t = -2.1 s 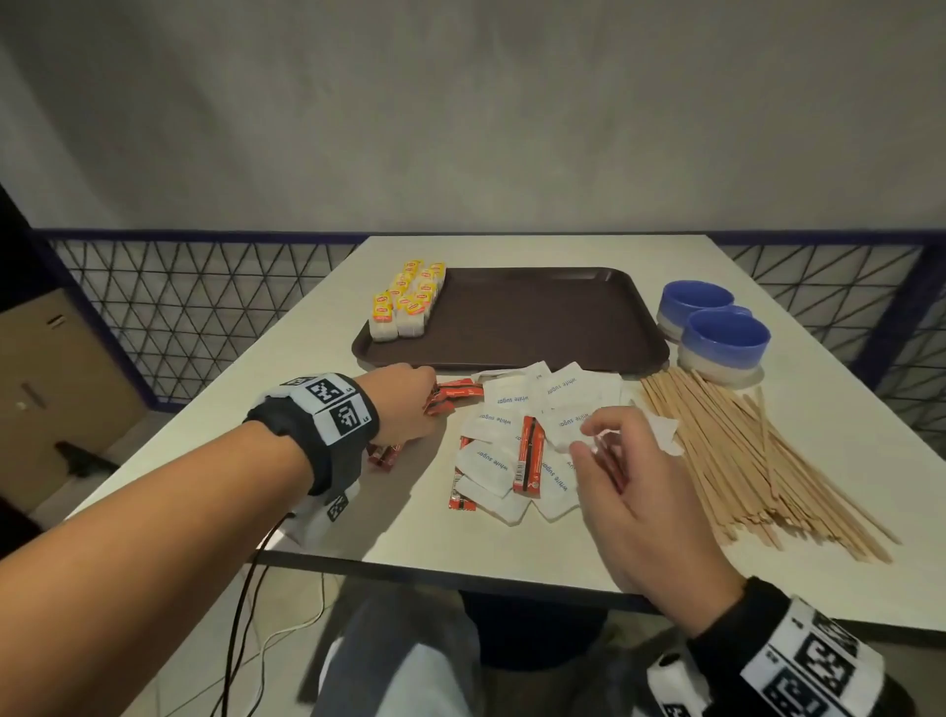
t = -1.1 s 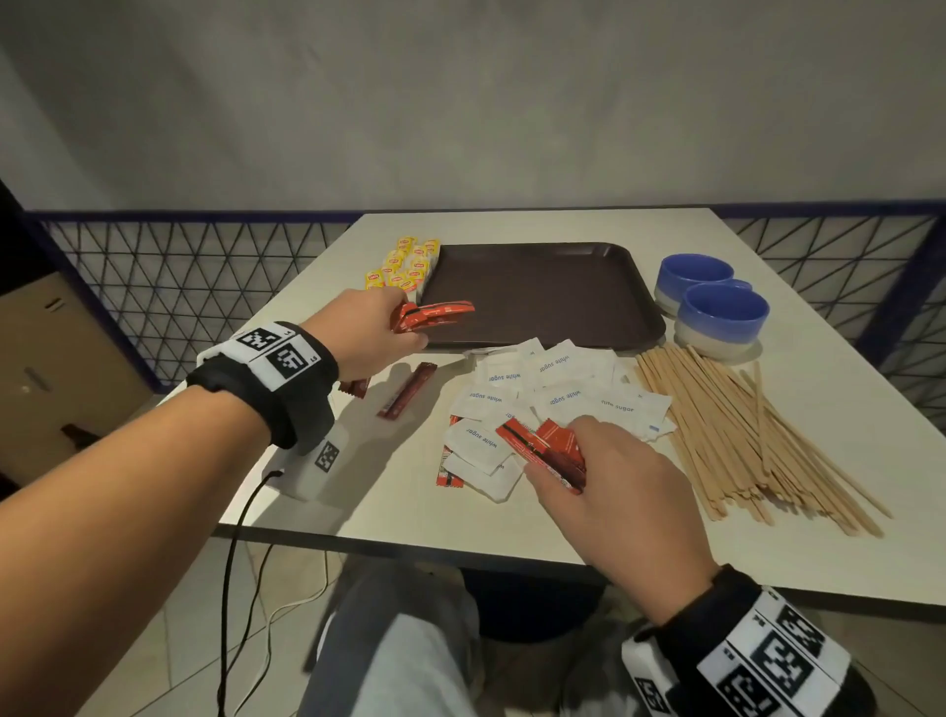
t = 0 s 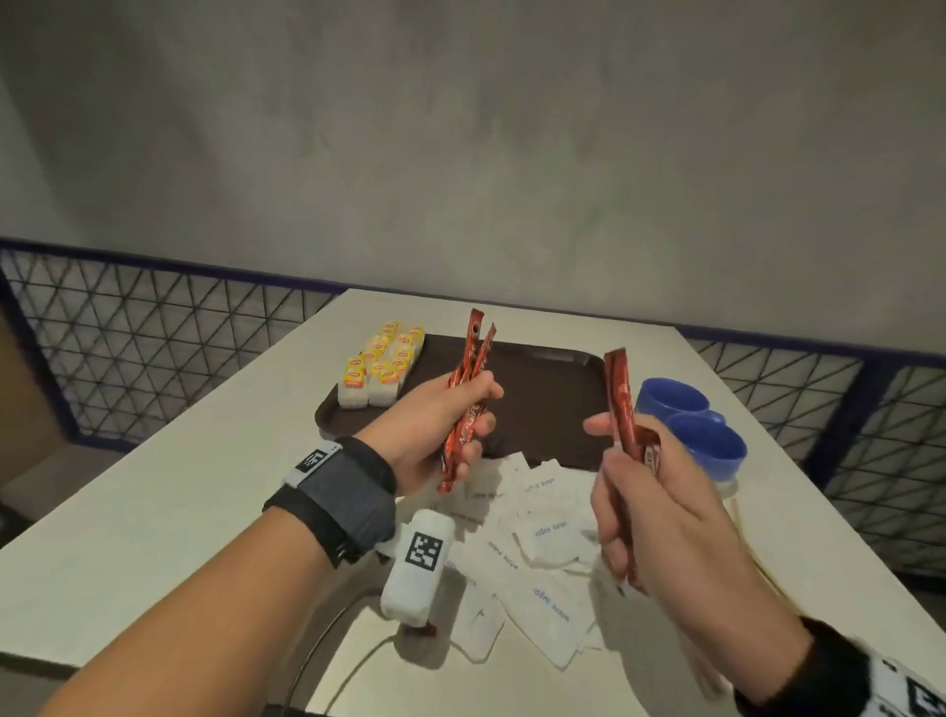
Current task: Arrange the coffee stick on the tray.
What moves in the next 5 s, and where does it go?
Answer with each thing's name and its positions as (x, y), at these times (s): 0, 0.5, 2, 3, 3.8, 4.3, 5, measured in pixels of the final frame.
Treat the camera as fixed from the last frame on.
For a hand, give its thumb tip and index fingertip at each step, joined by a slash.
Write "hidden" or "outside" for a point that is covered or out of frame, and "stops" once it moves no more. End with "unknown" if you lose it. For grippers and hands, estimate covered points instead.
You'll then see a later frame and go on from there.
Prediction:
bunch of red coffee sticks: (467, 396) (374, 317) (388, 350) (309, 339) (319, 339) (327, 342) (341, 338)
small bunch of red coffee sticks: (627, 429) (405, 307) hidden hidden hidden hidden hidden
red Nescafe coffee stick: hidden hidden (428, 329) (452, 326) (452, 347) (448, 345) hidden
red Nescafe coffee stick: hidden hidden hidden (325, 315) (333, 315) (340, 317) (360, 307)
left hand: (495, 375)/(501, 394) (410, 298)/(408, 316) (415, 330)/(419, 339) (328, 313)/(334, 328) (341, 315)/(342, 330) (347, 317)/(347, 330) (366, 313)/(369, 324)
right hand: (607, 451)/(582, 436) (415, 334)/(426, 332) (436, 333)/(436, 326) (472, 333)/(465, 327) (466, 342)/(468, 334) (457, 346)/(444, 345) (379, 334)/(376, 331)

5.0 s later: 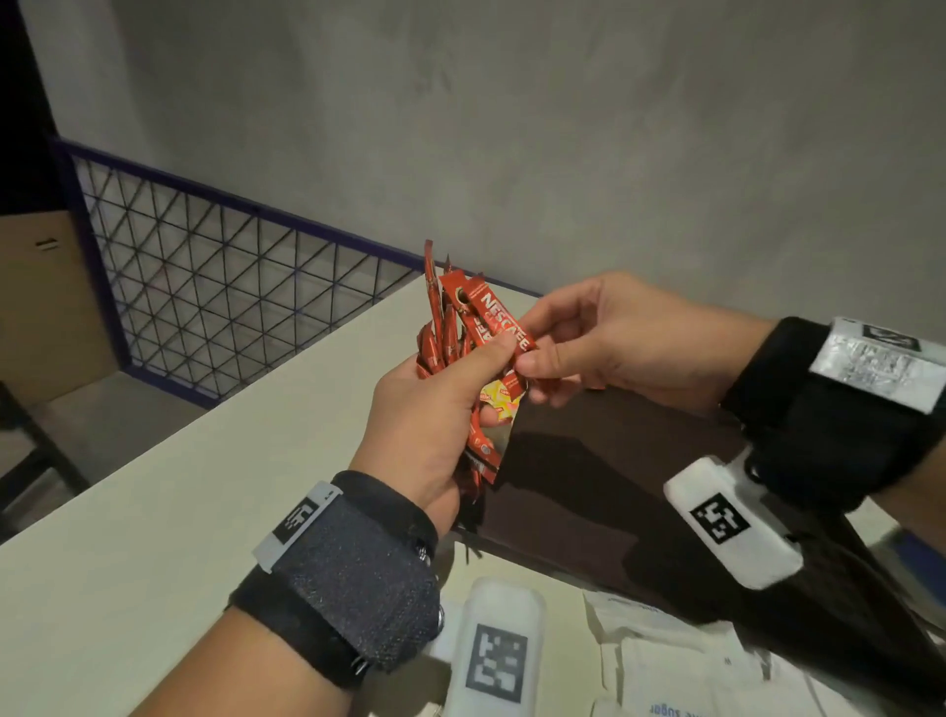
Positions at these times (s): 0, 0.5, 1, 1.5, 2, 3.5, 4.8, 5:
bunch of red coffee sticks: (455, 362) (438, 355) (439, 362) (440, 362) (446, 361) (469, 372) (436, 361) (439, 361)
red Nescafe coffee stick: (500, 319) (575, 376) (564, 383) stops
red Nescafe coffee stick: hidden (463, 327) (465, 329) (467, 329) (472, 330) (514, 348) (567, 382) (569, 382)
left hand: (509, 331)/(501, 346) (486, 326)/(473, 347) (488, 329)/(477, 346) (489, 328)/(472, 343) (496, 331)/(481, 347) (528, 347)/(514, 357) (491, 324)/(477, 344) (493, 326)/(478, 345)
right hand: (524, 373)/(509, 359) (597, 390)/(596, 382) (575, 389)/(580, 381) (565, 384)/(573, 381) (569, 385)/(577, 377) (510, 313)/(495, 291) (576, 387)/(579, 382) (577, 385)/(578, 379)

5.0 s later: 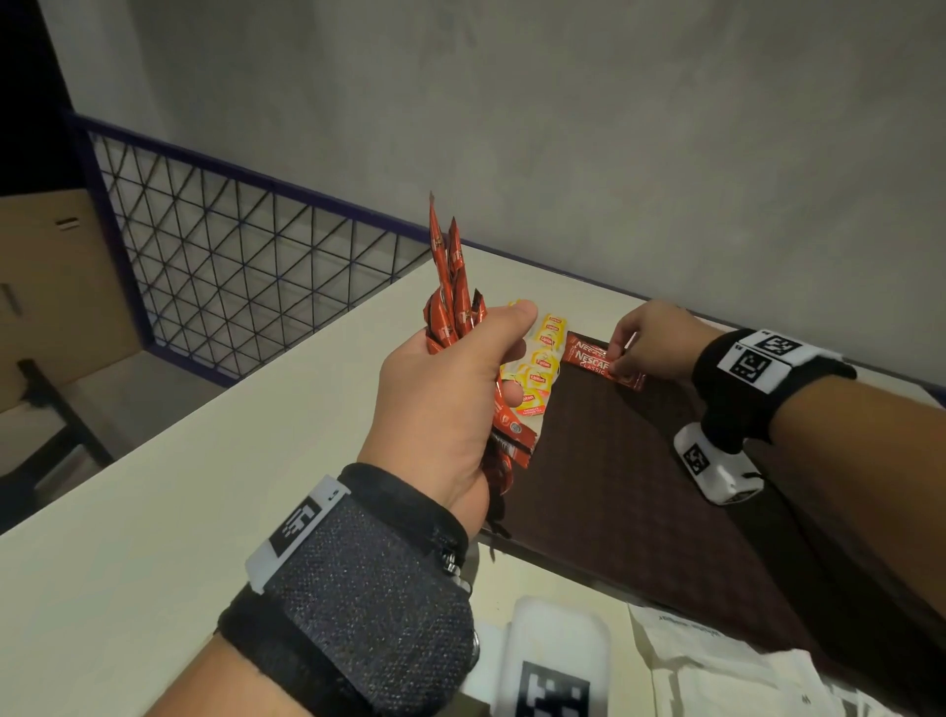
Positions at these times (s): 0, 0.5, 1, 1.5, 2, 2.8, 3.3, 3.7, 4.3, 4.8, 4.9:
left hand: (530, 302)/(513, 325) (528, 304)/(509, 325) (530, 303)/(512, 324) (527, 303)/(509, 325) (526, 301)/(506, 323) (526, 301)/(505, 324) (530, 302)/(510, 325) (529, 303)/(509, 325) (530, 304)/(510, 326) (533, 304)/(514, 328) (544, 304)/(533, 329)
right hand: (612, 370)/(613, 364) (593, 356)/(597, 351) (608, 351)/(606, 355) (611, 386)/(611, 371) (603, 379)/(609, 367) (607, 369)/(611, 354) (617, 370)/(639, 352) (612, 385)/(626, 359) (616, 381)/(627, 357) (614, 359)/(636, 354) (619, 351)/(639, 351)

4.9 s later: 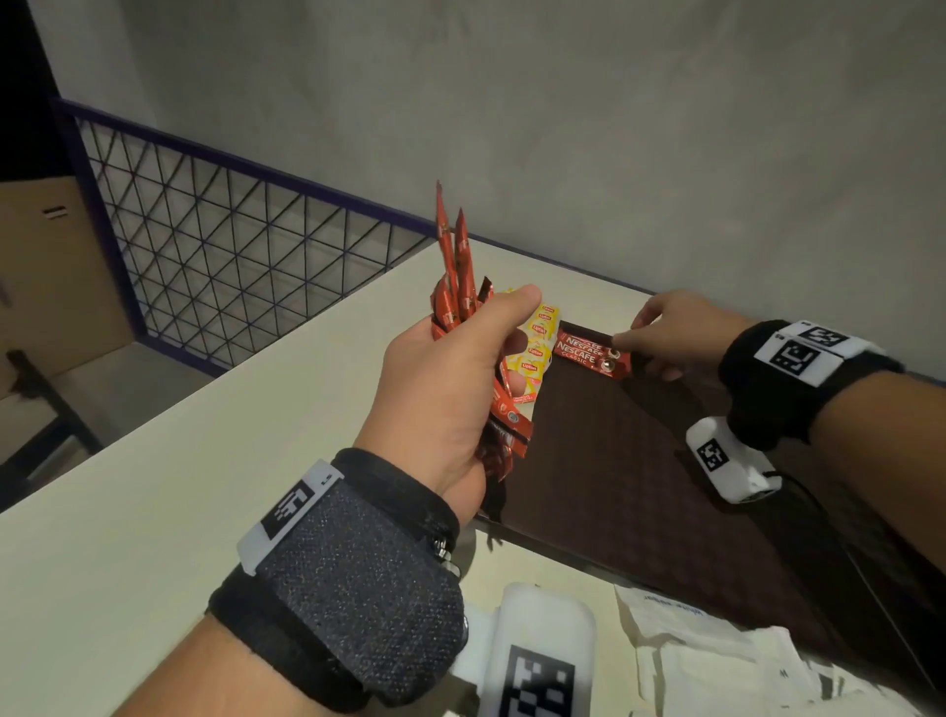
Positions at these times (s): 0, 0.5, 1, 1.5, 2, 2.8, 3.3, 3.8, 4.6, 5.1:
bunch of red coffee sticks: (467, 328) (609, 423) (585, 406) (576, 428) (568, 425) (578, 435) (555, 450) (534, 372) (466, 351) (450, 338)
pair of red Nescafe coffee sticks: hidden (693, 373) (743, 383) (678, 384) (619, 460) (621, 458) (658, 419) (654, 382) (666, 344) (600, 373)
left hand: (534, 290)/(523, 315) (705, 420)/(729, 465) (683, 379)/(700, 409) (662, 374)/(670, 404) (641, 330)/(665, 386) (667, 360)/(677, 407) (655, 313)/(659, 397) (625, 363)/(601, 341) (556, 318)/(527, 305) (522, 298)/(498, 291)
right hand: (611, 340)/(631, 340) (695, 385)/(681, 366) (766, 390)/(774, 417) (729, 402)/(712, 401) (638, 446)/(592, 400) (647, 449)/(669, 424) (704, 424)/(701, 411) (713, 370)/(714, 388) (691, 366)/(692, 368) (624, 382)/(625, 375)

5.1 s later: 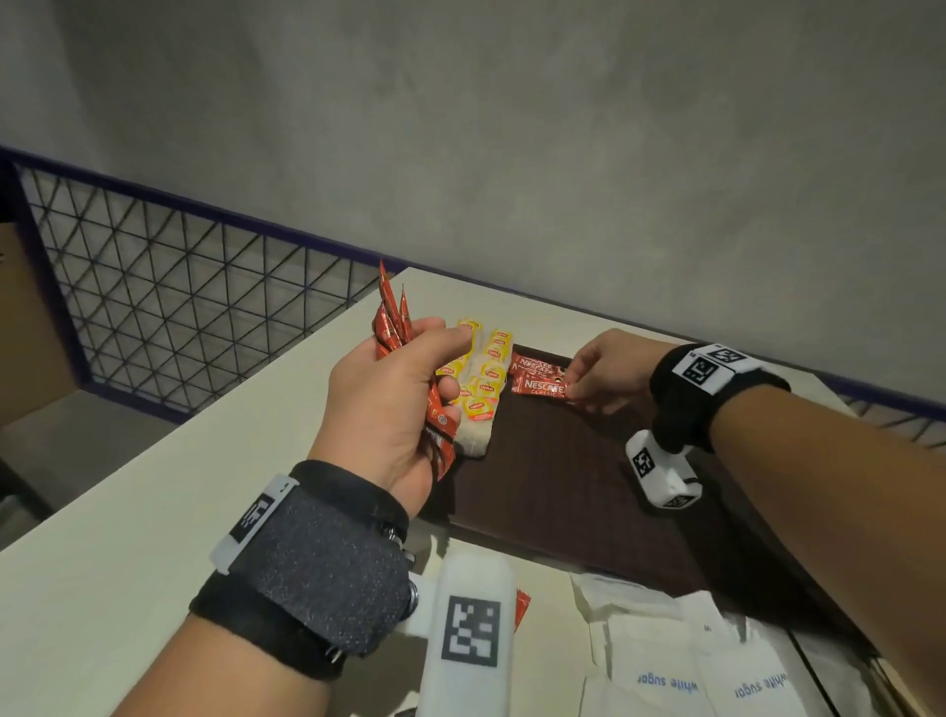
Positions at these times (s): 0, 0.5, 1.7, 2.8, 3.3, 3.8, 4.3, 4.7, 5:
bunch of red coffee sticks: (411, 367) (418, 366) (419, 363) (420, 365) (516, 447) (563, 504) (544, 456) (521, 446) (508, 436)
pair of red Nescafe coffee sticks: hidden hidden hidden hidden (563, 347) (637, 423) (660, 385) (626, 364) (627, 361)
left hand: (470, 330)/(450, 324) (475, 329)/(456, 325) (478, 332)/(460, 329) (481, 338)/(463, 336) (581, 393)/(608, 415) (654, 481)/(633, 495) (624, 401)/(617, 424) (598, 394)/(591, 388) (583, 364)/(565, 367)
right hand: (571, 396)/(571, 389) (552, 388)/(564, 380) (553, 391)/(571, 382) (551, 390)/(565, 376) (589, 292)/(574, 277) (646, 441)/(632, 407) (701, 365)/(701, 360) (670, 346)/(664, 343) (674, 352)/(669, 350)

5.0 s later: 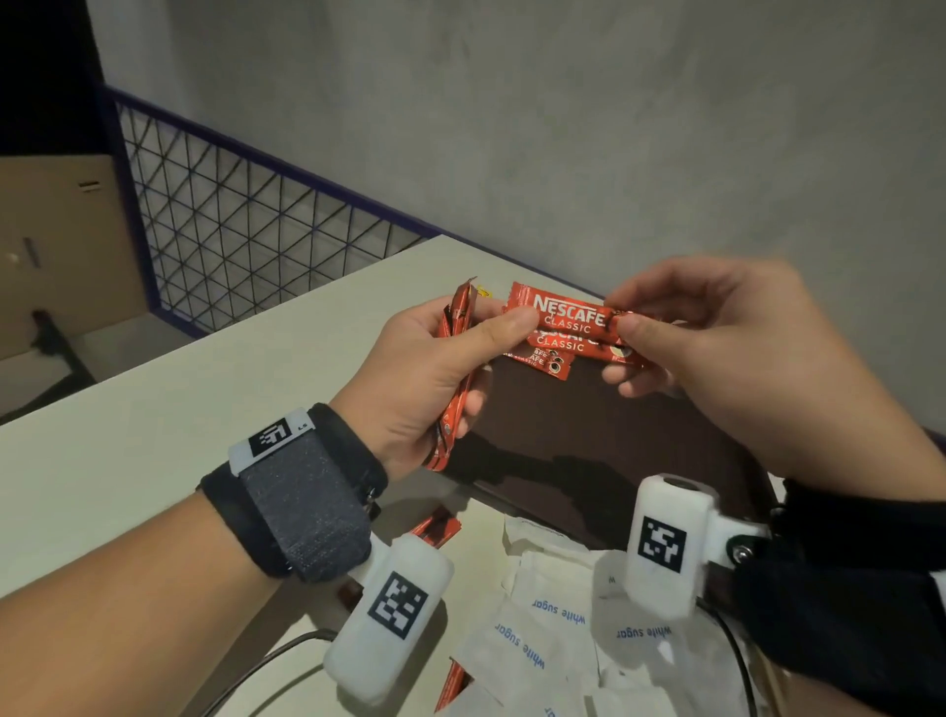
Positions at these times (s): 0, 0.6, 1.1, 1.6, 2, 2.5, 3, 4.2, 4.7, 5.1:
bunch of red coffee sticks: (452, 373) (450, 372) (452, 375) (404, 328) (393, 320) (401, 323) (405, 331) (461, 341) (483, 321) (476, 309)
pair of red Nescafe coffee sticks: (571, 324) (557, 330) (548, 349) (618, 301) (564, 365) (542, 367) (533, 366) hidden hidden hidden
red Nescafe coffee stick: hidden hidden hidden hidden hidden hidden hidden (487, 356) (539, 322) (606, 290)
left hand: (524, 317)/(517, 322) (518, 325)/(514, 321) (527, 340)/(509, 329) (456, 272)/(447, 277) (431, 257)/(415, 275) (436, 262)/(422, 280) (443, 268)/(426, 291) (475, 272)/(507, 275) (513, 302)/(525, 336) (495, 293)/(499, 320)
right hand: (620, 323)/(609, 318) (598, 329)/(586, 322) (555, 344)/(547, 361) (609, 304)/(608, 307) (568, 369)/(568, 365) (542, 366)/(550, 360) (550, 352)/(553, 349) (467, 371)/(453, 386) (510, 343)/(505, 349) (576, 290)/(543, 312)

